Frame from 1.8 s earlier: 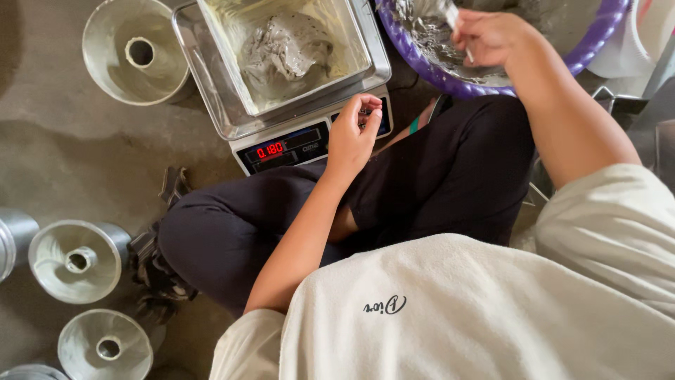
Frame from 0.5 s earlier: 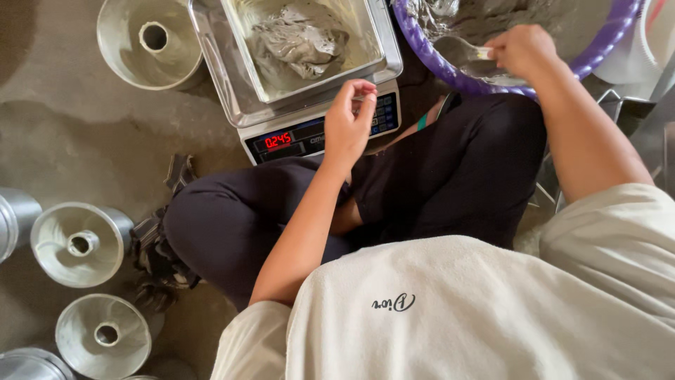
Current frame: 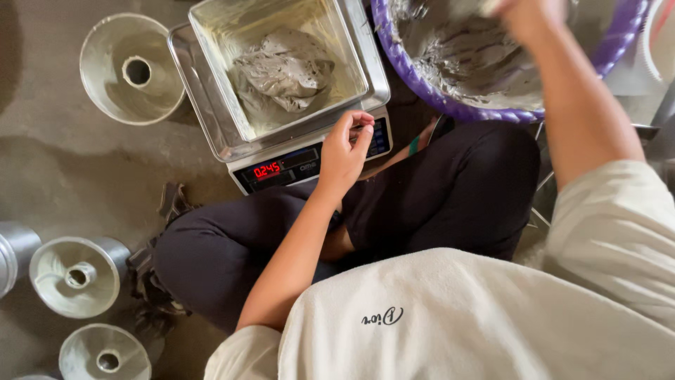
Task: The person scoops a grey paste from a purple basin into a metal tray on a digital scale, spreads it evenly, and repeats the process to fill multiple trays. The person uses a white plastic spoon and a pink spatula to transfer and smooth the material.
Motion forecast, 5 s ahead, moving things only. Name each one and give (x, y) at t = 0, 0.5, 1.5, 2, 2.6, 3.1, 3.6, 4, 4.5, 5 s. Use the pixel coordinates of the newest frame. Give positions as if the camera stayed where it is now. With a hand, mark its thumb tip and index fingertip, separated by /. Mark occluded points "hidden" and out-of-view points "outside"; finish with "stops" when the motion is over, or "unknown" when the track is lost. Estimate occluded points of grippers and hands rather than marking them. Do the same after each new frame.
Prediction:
white plastic spoon: hidden hidden (501, 54) (441, 9) (339, 33) (309, 40) (433, 26) (437, 37) (440, 46) (443, 51)
left hand: (371, 126)/(369, 118) (366, 130)/(366, 123) (375, 149)/(374, 140) (376, 148)/(374, 138) (335, 147)/(334, 138) (337, 167)/(334, 158) (347, 173)/(344, 164) (354, 156)/(352, 147) (391, 139)/(391, 131) (378, 140)/(377, 132)

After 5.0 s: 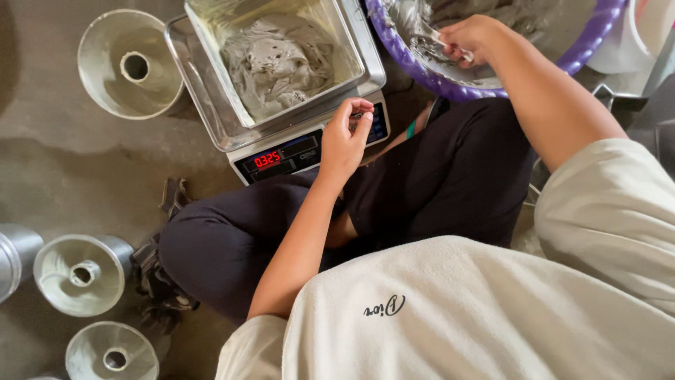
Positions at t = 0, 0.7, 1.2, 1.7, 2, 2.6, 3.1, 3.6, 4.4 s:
white plastic spoon: (430, 38) (320, 39) (308, 28) (324, 30) (316, 46) outside (423, 17) outside (311, 13)
left hand: (370, 114)/(369, 107) (332, 132)/(329, 123) (326, 149)/(323, 140) (337, 150)/(336, 142) (338, 151)/(336, 144) (348, 94)/(344, 84) (384, 91)/(382, 83) (354, 104)/(352, 97) (329, 137)/(325, 130)
right hand: (440, 39)/(434, 36) (343, 45)/(335, 39) (313, 25)/(302, 27) (331, 36)/(319, 11) (342, 56)/(328, 45) outside (440, 28)/(428, 22) outside (318, 11)/(309, 14)

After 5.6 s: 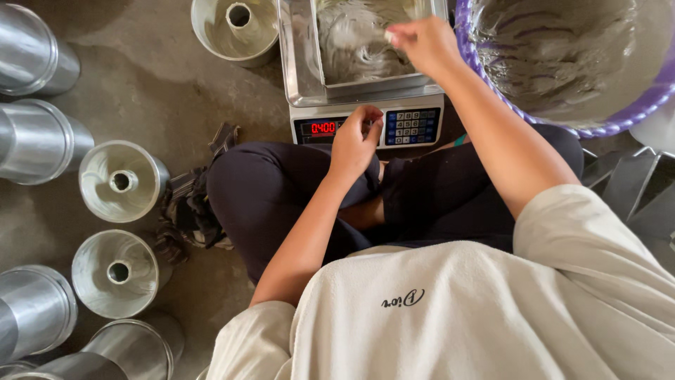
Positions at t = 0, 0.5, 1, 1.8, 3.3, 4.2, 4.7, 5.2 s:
white plastic spoon: (380, 37) (375, 56) (402, 51) (399, 39) (373, 66) outside (352, 8) (383, 64)
left hand: (380, 121)/(378, 114) (375, 124)/(374, 117) (379, 125)/(378, 118) (384, 125)/(382, 118) (378, 119)/(377, 113) (375, 117)/(373, 111) (374, 113)/(372, 108) (365, 112)/(364, 105)
right hand: (394, 40)/(392, 31) (386, 55)/(379, 48) (421, 51)/(415, 44) (421, 47)/(416, 34) (388, 66)/(376, 53) (377, 12)/outside (364, 13)/(363, 3) (404, 62)/(391, 54)

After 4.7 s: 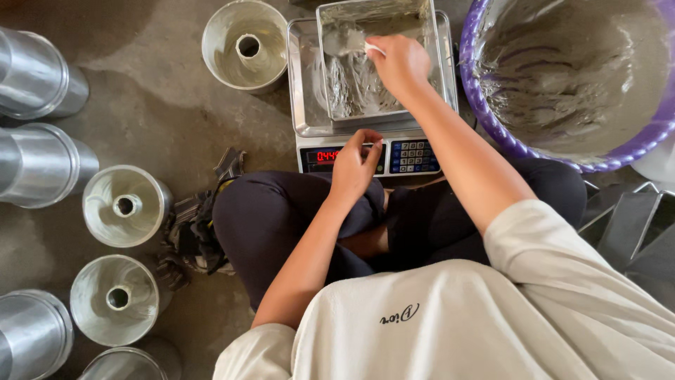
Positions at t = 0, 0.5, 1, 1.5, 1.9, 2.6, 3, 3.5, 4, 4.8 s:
white plastic spoon: (359, 45) (387, 98) (372, 59) (382, 41) (400, 88) (405, 52) (420, 94) (422, 68) (420, 36) (431, 90)
left hand: (378, 145)/(376, 139) (370, 143)/(369, 137) (362, 141)/(361, 136) (365, 145)/(364, 138) (368, 143)/(366, 138) (372, 142)/(371, 135) (374, 143)/(373, 137) (374, 143)/(373, 136) (377, 143)/(376, 137) (385, 158)/(385, 150)
right hand: (370, 51)/(369, 41) (407, 97)/(395, 88) (391, 65)/(384, 54) (397, 49)/(392, 38) (421, 86)/(410, 79) (426, 56)/(420, 48) (442, 88)/(433, 82) (440, 68)/(435, 65) (431, 41)/(432, 39) (447, 77)/(456, 79)

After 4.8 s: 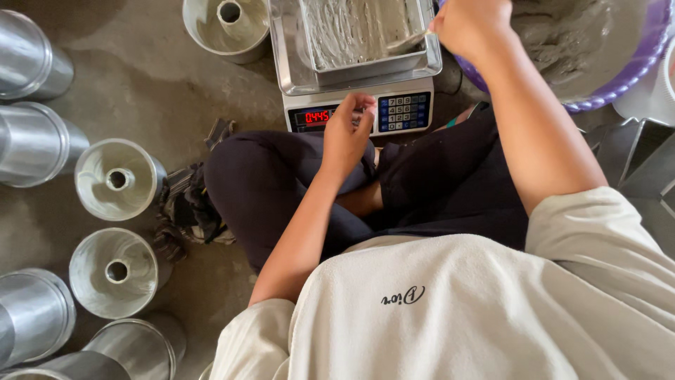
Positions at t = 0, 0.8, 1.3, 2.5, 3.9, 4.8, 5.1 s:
white plastic spoon: (416, 40) outside hidden (387, 2) outside outside outside
square metal tray: (363, 21) (363, 21) (363, 21) (355, 8) (348, 12) hidden hidden
left hand: (371, 110)/(370, 102) (398, 127)/(396, 119) (396, 127)/(394, 119) (305, 45)/(294, 43) (292, 42)/(286, 42) unknown
right hand: (431, 24)/(440, 26) outside outside (408, 22)/(409, 5) outside outside outside

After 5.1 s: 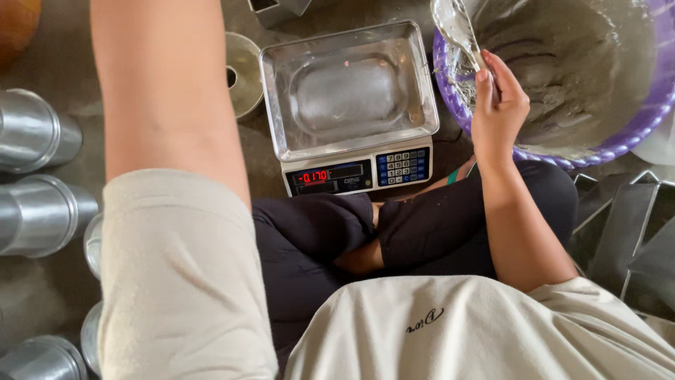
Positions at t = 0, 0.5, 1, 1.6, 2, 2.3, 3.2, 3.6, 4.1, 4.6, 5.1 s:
white plastic spoon: (465, 42) (466, 45) (514, 42) (522, 130) (553, 90) (550, 88) (564, 85) (566, 83) (562, 85) (561, 85) (609, 75)
square metal tray: hidden hidden hidden outside outside outside (363, 78) stops
right hand: (482, 69)/(489, 53) (482, 71)/(487, 57) (525, 62)/(527, 47) (550, 125)/(552, 123) (570, 105)/(566, 97) (566, 104)/(562, 94) (577, 106)/(576, 94) (580, 107)/(577, 94) (576, 104)/(575, 92) (575, 106)/(573, 93) (615, 103)/(612, 98)

